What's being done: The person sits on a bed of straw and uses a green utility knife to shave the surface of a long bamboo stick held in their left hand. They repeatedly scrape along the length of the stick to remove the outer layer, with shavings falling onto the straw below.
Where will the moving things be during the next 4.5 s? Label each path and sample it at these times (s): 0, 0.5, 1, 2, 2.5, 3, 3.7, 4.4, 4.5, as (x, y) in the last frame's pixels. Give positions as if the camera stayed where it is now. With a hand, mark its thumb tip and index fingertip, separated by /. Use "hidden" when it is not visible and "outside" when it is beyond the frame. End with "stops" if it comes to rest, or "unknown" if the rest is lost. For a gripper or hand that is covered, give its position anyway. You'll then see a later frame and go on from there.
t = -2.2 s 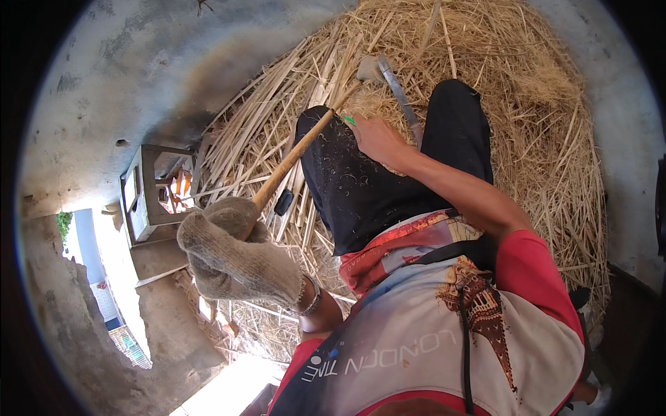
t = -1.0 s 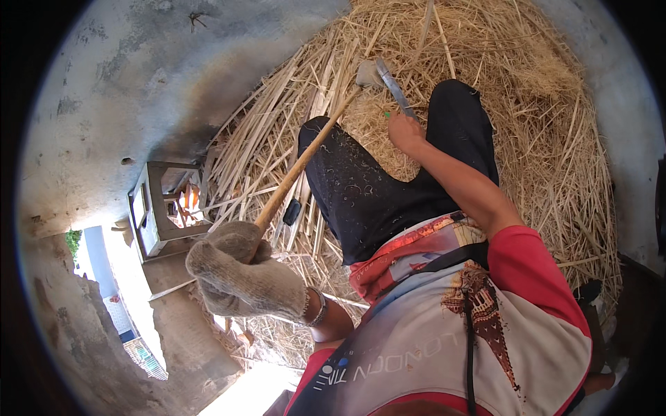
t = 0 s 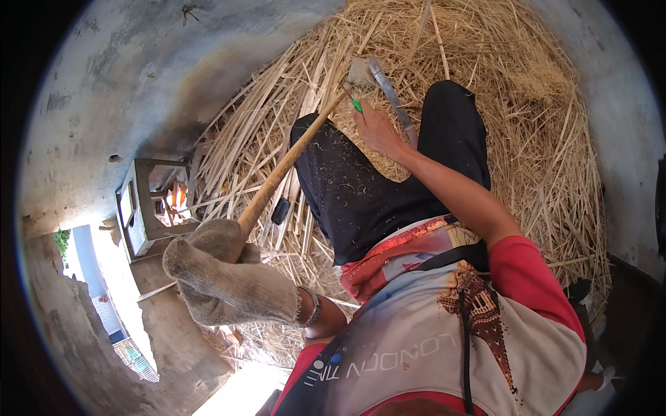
long bamboo stick: (288, 161) (289, 155) (290, 154) (295, 161) (292, 160) (299, 163) (354, 192) (327, 178) (323, 184)
green utility knife: (356, 105) (344, 111) (369, 105) (317, 162) (319, 158) (331, 151) (411, 147) (350, 203) (350, 184)
left hand: (166, 239)/(213, 231) (198, 226)/(191, 213) (197, 230)/(197, 219) (199, 269)/(221, 246) (204, 279)/(239, 245) (254, 260)/(223, 246) (392, 310)/(383, 297) (334, 255)/(303, 250) (329, 254)/(300, 250)
right hand: (355, 114)/(361, 112) (346, 120)/(350, 115) (368, 116)/(372, 110) (325, 162)/(333, 158) (323, 164)/(333, 161) (332, 159)/(344, 157) (402, 157)/(403, 162) (351, 205)/(360, 201) (354, 198)/(363, 194)

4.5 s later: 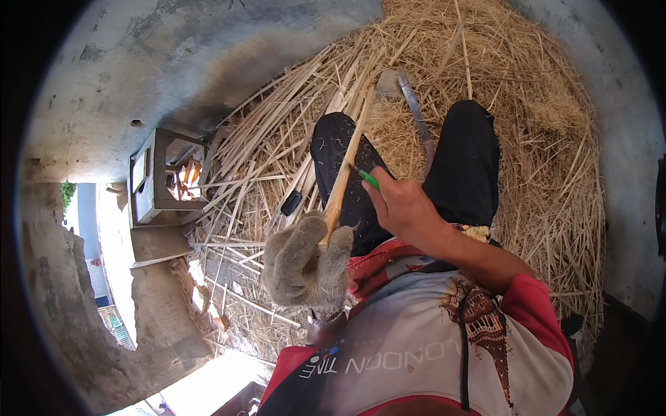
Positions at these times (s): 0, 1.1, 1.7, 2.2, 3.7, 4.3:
long bamboo stick: (347, 166) (330, 155) (339, 144) (326, 144) (329, 147) (324, 154)
green utility knife: (367, 178) (344, 169) (337, 194) (332, 165) (331, 191) (318, 188)
left hand: (342, 232)/(316, 223) (300, 205)/(277, 203) (305, 205)/(280, 199) (298, 203)/(274, 198) (291, 209)/(263, 203) (276, 204)/(256, 194)
right hand: (369, 192)/(378, 190) (347, 180)/(359, 178) (343, 200)/(357, 195) (344, 183)/(353, 178) (341, 199)/(352, 193) (332, 176)/(347, 173)

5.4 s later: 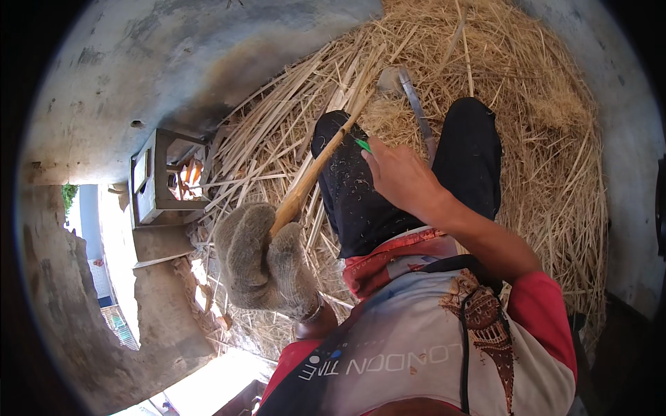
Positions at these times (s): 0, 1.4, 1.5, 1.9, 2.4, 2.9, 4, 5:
long bamboo stick: (325, 155) (333, 141) (335, 139) (336, 129) (327, 151) (331, 147) (309, 152) (300, 144)
green utility knife: (361, 144) (341, 150) (370, 127) (362, 128) (343, 163) (363, 136) (329, 149) (395, 128)
left hand: (285, 225)/(257, 210) (284, 199)/(268, 184) (300, 197)/(277, 186) (294, 182)/(270, 173) (242, 238)/(233, 223) (233, 236)/(239, 206) (219, 231)/(202, 213) (197, 222)/(187, 202)
right hand: (364, 167)/(375, 162) (355, 151)/(366, 150) (369, 140)/(378, 139) (366, 136)/(374, 136) (349, 166)/(360, 166) (362, 147)/(371, 148) (342, 149)/(349, 145) (395, 135)/(400, 132)

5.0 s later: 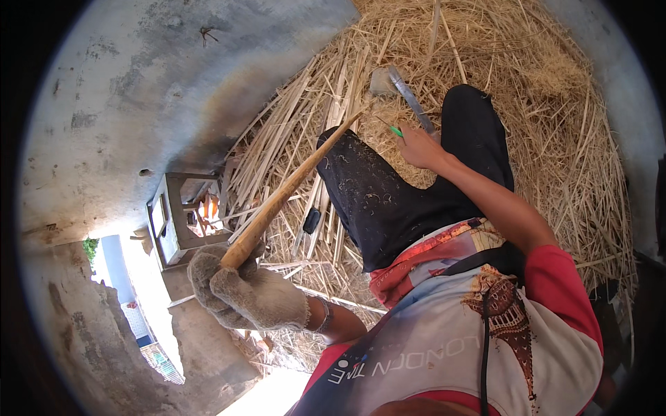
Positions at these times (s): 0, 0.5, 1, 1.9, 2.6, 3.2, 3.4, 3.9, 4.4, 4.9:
long bamboo stick: (297, 178) (302, 172) (306, 175) (307, 188) (316, 181) (322, 174) (310, 174) (321, 177) (312, 175) (308, 173)
green utility knife: (395, 131) (353, 128) (350, 146) (355, 151) (371, 132) (345, 176) (329, 170) (356, 151) (342, 161) (372, 145)
left hand: (215, 271)/(202, 252) (214, 265)/(201, 247) (232, 270)/(208, 252) (230, 264)/(232, 248) (237, 266)/(242, 244) (241, 269)/(263, 253) (234, 257)/(217, 251) (235, 259)/(249, 241) (236, 239)/(229, 237) (223, 248)/(238, 237)
right hand: (397, 138)/(402, 134) (365, 132)/(370, 130) (359, 153)/(364, 150) (356, 165)/(366, 161) (386, 148)/(388, 144) (348, 186)/(359, 181) (342, 184)/(355, 179) (357, 164)/(367, 161) (353, 162)/(363, 158) (378, 151)/(387, 151)

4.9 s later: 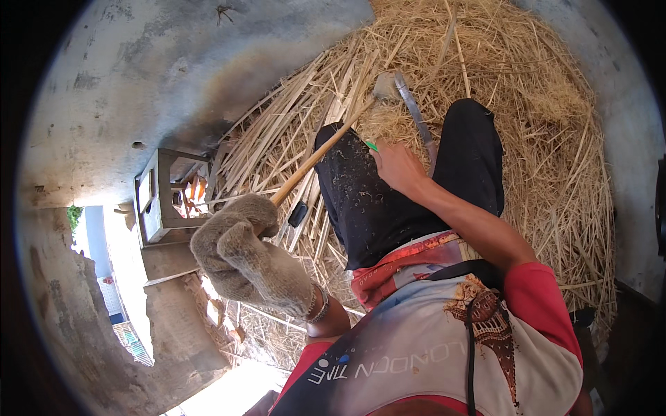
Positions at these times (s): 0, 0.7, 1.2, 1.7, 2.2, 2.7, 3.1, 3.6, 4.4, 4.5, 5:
long bamboo stick: (314, 159) (312, 161) (303, 158) (305, 153) (305, 153) (297, 144) (288, 145) (301, 132) (294, 148) (293, 152) (289, 147)
green utility knife: (370, 146) (351, 147) (358, 131) (395, 124) (360, 121) (359, 102) (396, 86) (387, 99) (374, 120) (374, 121) (394, 108)
left hand: (217, 224)/(233, 215) (221, 241)/(244, 239) (224, 218)/(229, 219) (212, 219)/(216, 209) (212, 232)/(216, 218) (196, 184)/(222, 179) (167, 175)/(181, 170) (157, 194)/(201, 204) (183, 205)/(164, 201) (180, 206)/(162, 202) (173, 203)/(173, 199)
right hand: (376, 152)/(385, 153) (356, 155)/(367, 154) (358, 142)/(367, 141) (395, 132)/(403, 136) (368, 124)/(375, 124) (376, 102)/(377, 98) (397, 96)/(403, 95) (399, 121)/(402, 116) (374, 126)/(382, 126) (381, 125)/(388, 126) (391, 116)/(398, 117)

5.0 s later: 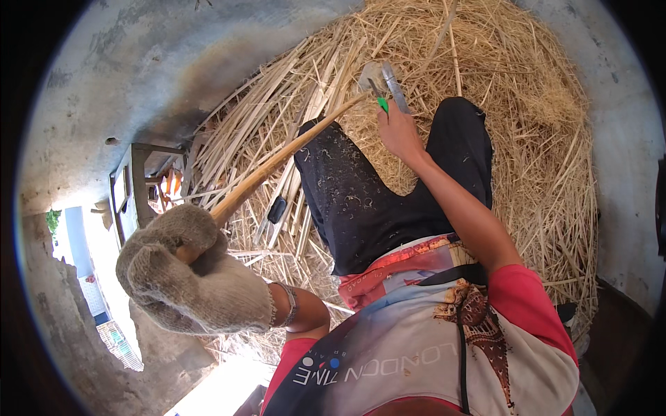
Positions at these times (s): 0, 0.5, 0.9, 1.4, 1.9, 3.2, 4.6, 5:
long bamboo stick: (273, 163) (276, 156) (233, 140) (293, 34) (287, 48) (275, 46) (288, 195) (280, 246)
green utility knife: (382, 103) (355, 114) (354, 113) (374, 87) (392, 124) (371, 96) (328, 182) (378, 191)
left hand: (142, 246)/(143, 233) (125, 250)/(152, 231) (49, 205)/(41, 243) unknown
right hand: (378, 111)/(385, 112) (355, 123)/(362, 120) (354, 119)/(360, 120) (374, 95)/(377, 96) (390, 133)/(392, 130) (381, 115)/(385, 115) (335, 195)/(346, 188) (376, 213)/(378, 185)

